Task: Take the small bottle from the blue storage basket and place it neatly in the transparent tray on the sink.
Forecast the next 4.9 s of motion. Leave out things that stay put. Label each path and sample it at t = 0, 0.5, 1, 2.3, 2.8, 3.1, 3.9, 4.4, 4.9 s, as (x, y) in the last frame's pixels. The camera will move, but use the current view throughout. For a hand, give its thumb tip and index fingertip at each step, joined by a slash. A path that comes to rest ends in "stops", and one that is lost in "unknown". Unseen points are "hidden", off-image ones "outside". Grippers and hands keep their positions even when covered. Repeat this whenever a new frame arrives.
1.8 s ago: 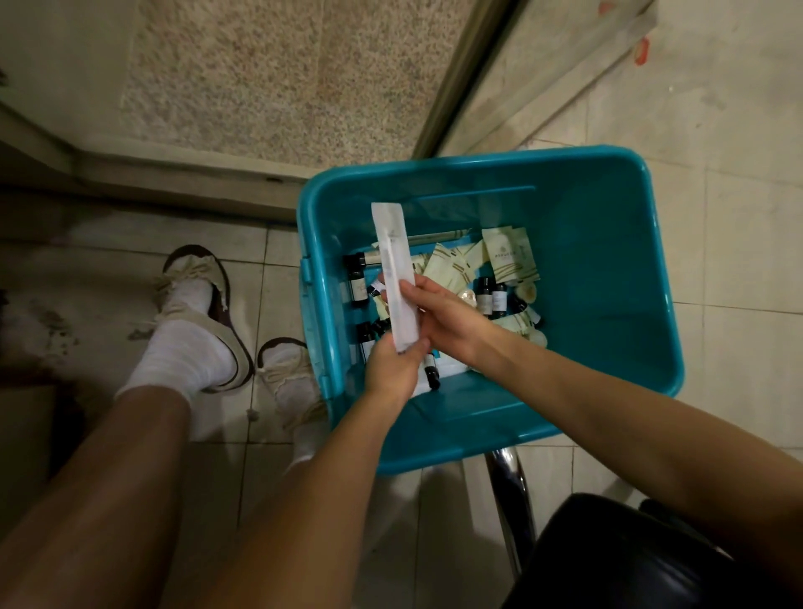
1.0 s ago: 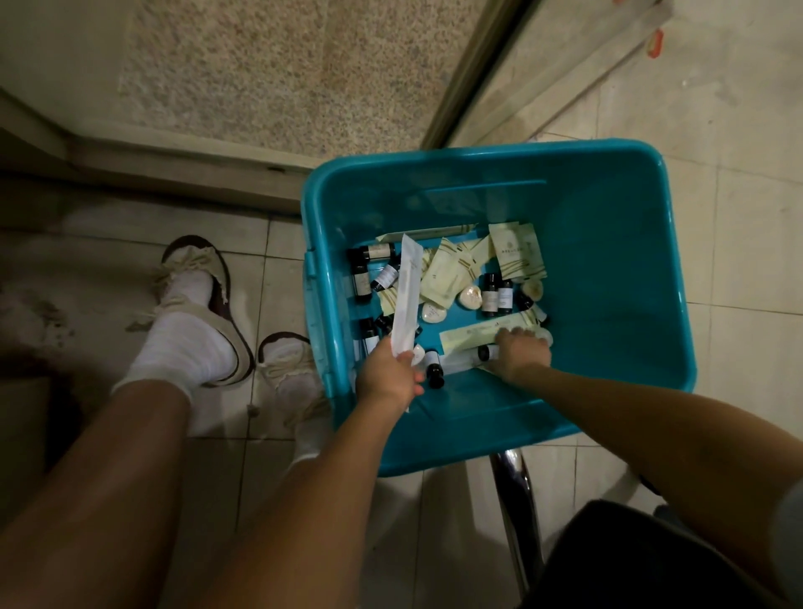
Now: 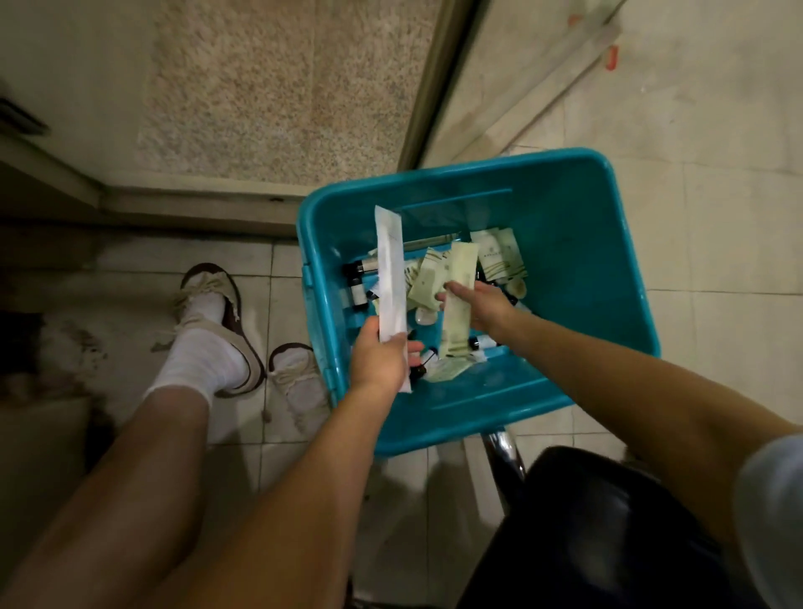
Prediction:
long white packet: (391, 295) (425, 244) hidden hidden hidden hidden hidden hidden hidden
long cream striped packet 1: (459, 299) (565, 243) hidden hidden hidden hidden hidden hidden hidden
left hand: (397, 333)/(400, 321) (485, 325)/(470, 286) unknown
right hand: (447, 287)/(443, 290) (517, 226)/(489, 196) unknown

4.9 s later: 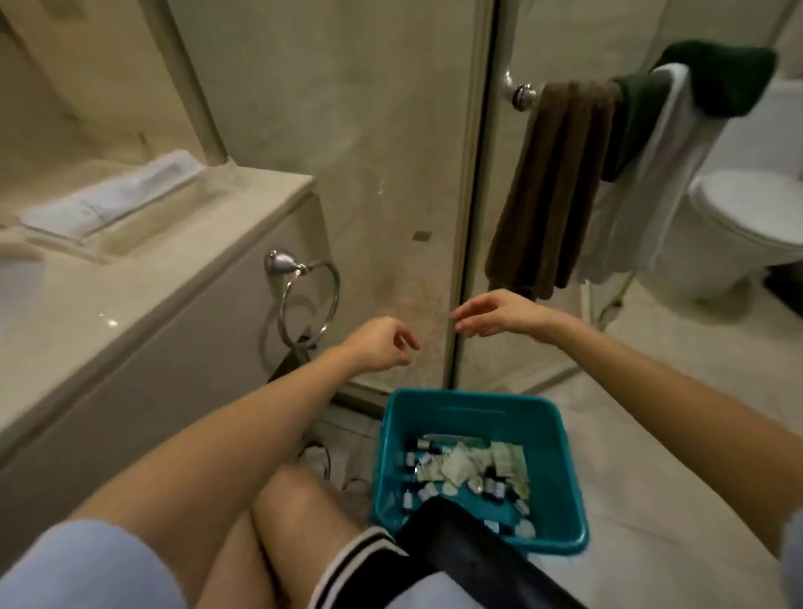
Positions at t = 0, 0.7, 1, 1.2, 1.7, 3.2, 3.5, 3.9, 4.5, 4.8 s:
long cream striped packet 2: hidden hidden hidden hidden hidden (420, 462) (419, 449) (427, 431) (401, 371) (313, 277)
long cream striped packet 3: hidden hidden hidden hidden hidden hidden (446, 457) (467, 436) (447, 375) (383, 297)
left hand: (411, 362)/(419, 352) (412, 476)/(416, 465) (415, 486)/(415, 474) (414, 477)/(417, 464) (420, 471)/(422, 458) (417, 449)/(421, 448) (418, 439)/(423, 441) (428, 422)/(432, 424) (405, 364)/(410, 365) (322, 272)/(332, 269)
right hand: (464, 325)/(454, 320) (462, 469)/(460, 471) (433, 473)/(436, 465) (437, 464)/(434, 446) (438, 452)/(437, 451) (446, 483)/(446, 479) (441, 456)/(444, 462) (466, 415)/(460, 423) (446, 358)/(435, 357) (380, 274)/(367, 273)

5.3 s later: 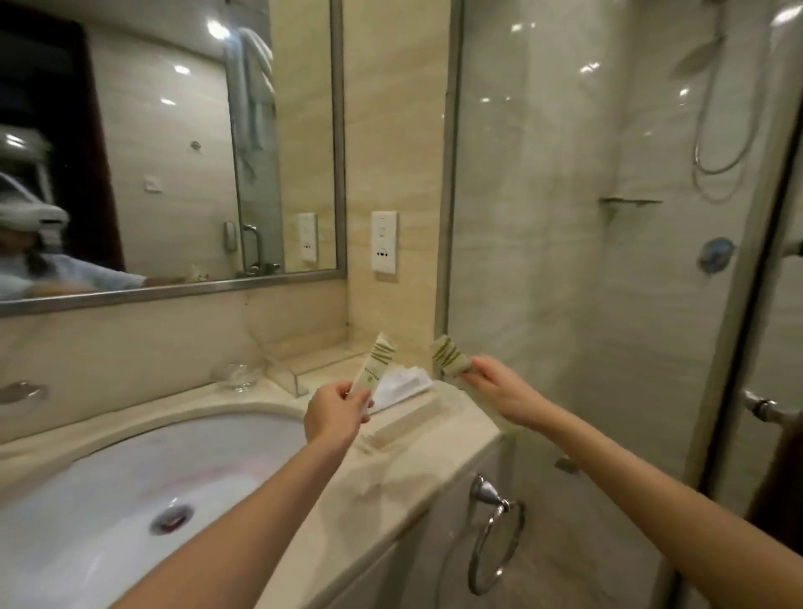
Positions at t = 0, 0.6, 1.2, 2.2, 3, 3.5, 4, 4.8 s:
long cream striped packet 2: (369, 374) (344, 382) (391, 388) (407, 412) (393, 413) stops
long cream striped packet 3: (454, 360) (387, 416) (400, 416) hidden hidden hidden hidden hidden
left hand: (367, 384)/(373, 391) (339, 382)/(349, 391) (383, 387)/(384, 402) (397, 407)/(401, 415) (611, 600)/(612, 594) outside outside outside
right hand: (461, 375)/(451, 382) (397, 409)/(386, 413) (428, 372)/(420, 356) (438, 393)/(414, 395) (650, 604)/(630, 593) outside outside outside

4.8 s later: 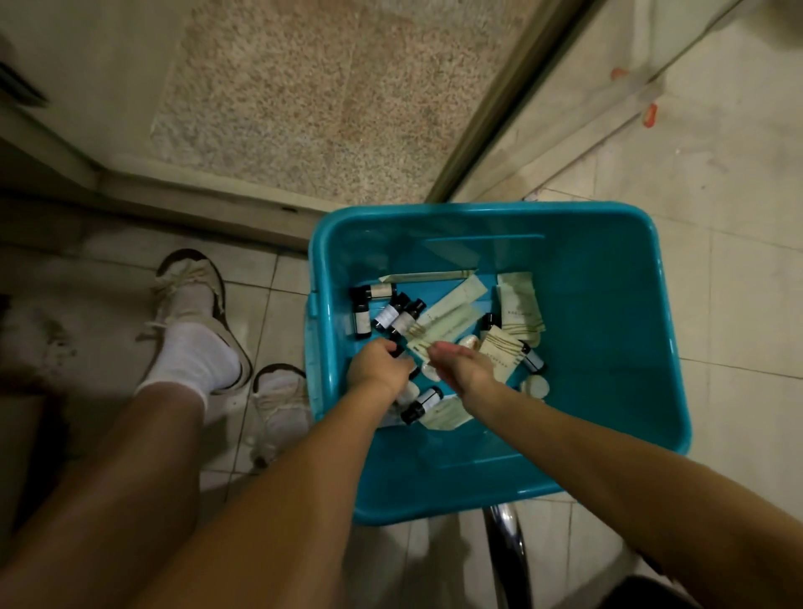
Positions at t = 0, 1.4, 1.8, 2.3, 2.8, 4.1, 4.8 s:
long cream striped packet 4: (445, 329) (400, 375) (410, 365) (465, 346) hidden hidden hidden
long cream striped packet 5: (449, 303) (451, 314) (462, 324) (590, 279) hidden hidden hidden
left hand: (410, 355)/(394, 345) (390, 368)/(396, 356) (418, 368)/(416, 363) (605, 464)/(577, 412) unknown
right hand: (427, 355)/(430, 348) (432, 326)/(434, 333) (453, 372)/(451, 355) (682, 412)/(606, 373) unknown

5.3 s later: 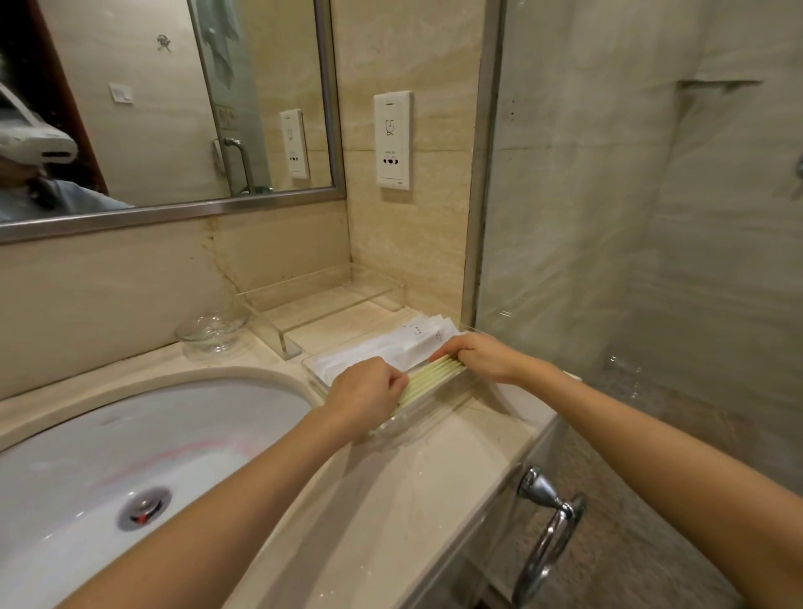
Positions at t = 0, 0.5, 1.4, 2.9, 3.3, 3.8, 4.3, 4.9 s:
left hand: (398, 374)/(383, 398) (396, 371)/(385, 405) (487, 376)/(488, 364) outside outside outside outside outside
right hand: (462, 353)/(430, 361) (427, 353)/(429, 364) (529, 369)/(511, 364) outside outside outside outside outside

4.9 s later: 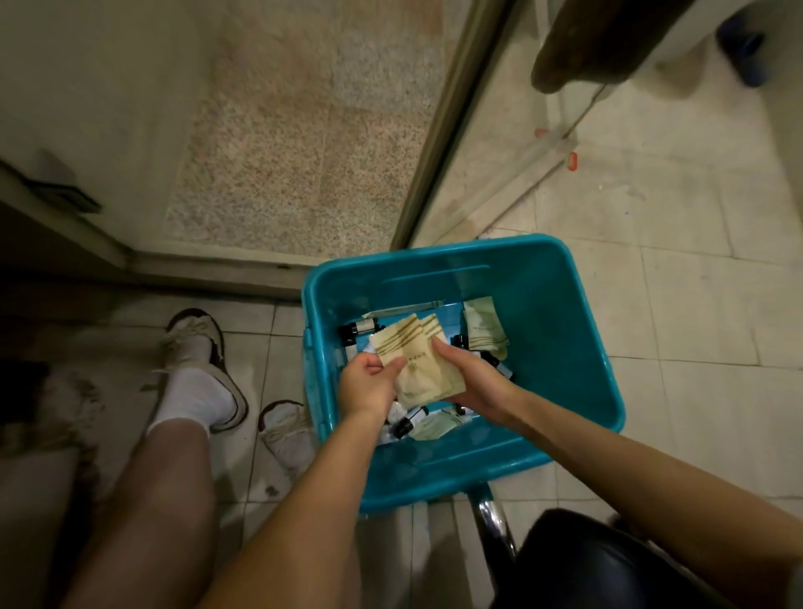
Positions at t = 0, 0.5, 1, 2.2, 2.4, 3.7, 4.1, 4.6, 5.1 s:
square cream striped sachet 1: (427, 364) (502, 356) hidden hidden hidden hidden hidden hidden hidden
square cream striped sachet 2: (391, 352) (411, 373) hidden hidden hidden hidden hidden hidden hidden
left hand: (404, 357)/(392, 366) (408, 379)/(392, 364) unknown
right hand: (430, 342)/(407, 355) (483, 359)/(457, 340) unknown

